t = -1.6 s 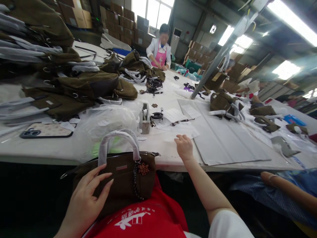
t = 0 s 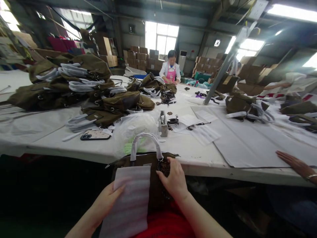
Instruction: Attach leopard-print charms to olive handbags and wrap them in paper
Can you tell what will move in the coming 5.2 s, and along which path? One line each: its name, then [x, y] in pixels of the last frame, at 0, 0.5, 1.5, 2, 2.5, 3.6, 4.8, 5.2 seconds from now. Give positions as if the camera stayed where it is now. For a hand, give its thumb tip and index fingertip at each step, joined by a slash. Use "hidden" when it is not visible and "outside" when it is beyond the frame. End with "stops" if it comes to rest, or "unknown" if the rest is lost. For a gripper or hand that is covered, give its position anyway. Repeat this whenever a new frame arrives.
olive handbag with white-wrapped handles: [151, 177] [152, 177] [149, 183] [151, 181] [140, 171] [133, 179] stops
leopard-print charm with braided cord: [163, 169] [160, 169] [159, 171] [163, 170] [163, 167] [160, 173] [154, 184] [157, 202]
white wrapping paper sheet: [129, 200] [135, 202] [127, 205] [132, 207] [139, 204] [158, 195] stops
left hand: [129, 184]/[130, 180] [134, 183]/[136, 179] [123, 195]/[123, 195] [129, 192]/[130, 191] [137, 194]/[142, 187] [156, 167]/[160, 169] [153, 164]/[158, 169] [160, 170]/[160, 167]
right hand: [160, 172]/[167, 158] [158, 172]/[163, 163] [155, 184]/[158, 188] [173, 180]/[171, 173] [165, 172]/[163, 163] [167, 189]/[160, 177] [160, 173]/[162, 177] [160, 169]/[162, 174]

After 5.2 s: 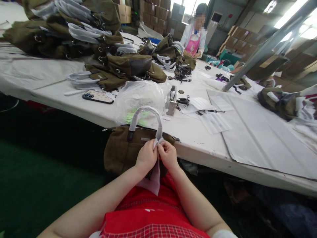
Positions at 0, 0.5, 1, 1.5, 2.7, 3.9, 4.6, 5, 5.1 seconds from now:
leopard-print charm with braided cord: [150, 172] [149, 173] [151, 174] [130, 171] hidden hidden hidden hidden hidden
white wrapping paper sheet: [154, 169] [152, 170] [153, 170] [140, 159] [141, 157] [143, 152] [147, 147] [147, 144] [148, 143]
left hand: [158, 146]/[159, 143] [157, 146]/[158, 143] [158, 149]/[159, 142] [153, 150]/[155, 146] [152, 138]/[152, 146] [153, 138]/[149, 146] [151, 139]/[149, 146] unknown

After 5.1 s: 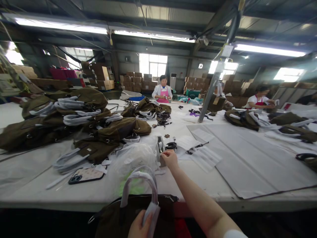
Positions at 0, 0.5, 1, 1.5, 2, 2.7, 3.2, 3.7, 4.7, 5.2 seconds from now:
white wrapping paper sheet: [151, 218] [150, 231] [149, 226] [149, 228] outside [148, 224] [146, 225] outside outside outside
piece of clear tape: hidden [165, 158] [157, 204] [153, 210] hidden hidden hidden hidden hidden hidden
left hand: [151, 211]/[152, 218] [153, 210]/[153, 218] [154, 211]/[154, 218] [154, 215]/[154, 219] [150, 235]/[149, 225] [141, 235]/[141, 235] outside outside outside outside
right hand: [162, 154]/[162, 154] [166, 159]/[165, 162] [156, 206]/[161, 211] [153, 210]/[163, 221] [151, 232]/[152, 237] [143, 224]/[148, 236] [140, 225]/[147, 236] [142, 223]/[148, 235] [149, 231]/outside [169, 156]/[168, 157]

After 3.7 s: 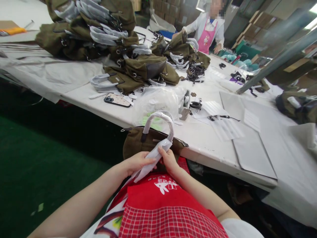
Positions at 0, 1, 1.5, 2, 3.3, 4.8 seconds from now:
piece of clear tape: hidden hidden hidden [186, 107] [157, 156] hidden
right hand: [158, 147]/[160, 154] [161, 153]/[160, 159] [193, 111]/[191, 112] [187, 107]/[186, 108] [157, 156]/[162, 162] [189, 107]/[188, 109]

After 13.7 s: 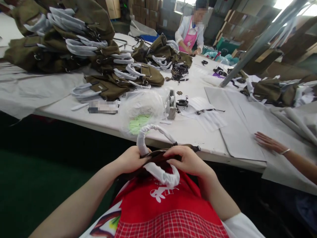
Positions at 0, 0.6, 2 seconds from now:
olive handbag with white-wrapped handles: [158, 159] [145, 160] [147, 161]
left hand: [152, 159]/[155, 160] [141, 153]/[142, 153] [134, 151]/[140, 150]
right hand: [169, 159]/[163, 157] [144, 184]/[142, 181] [138, 163]/[137, 164]

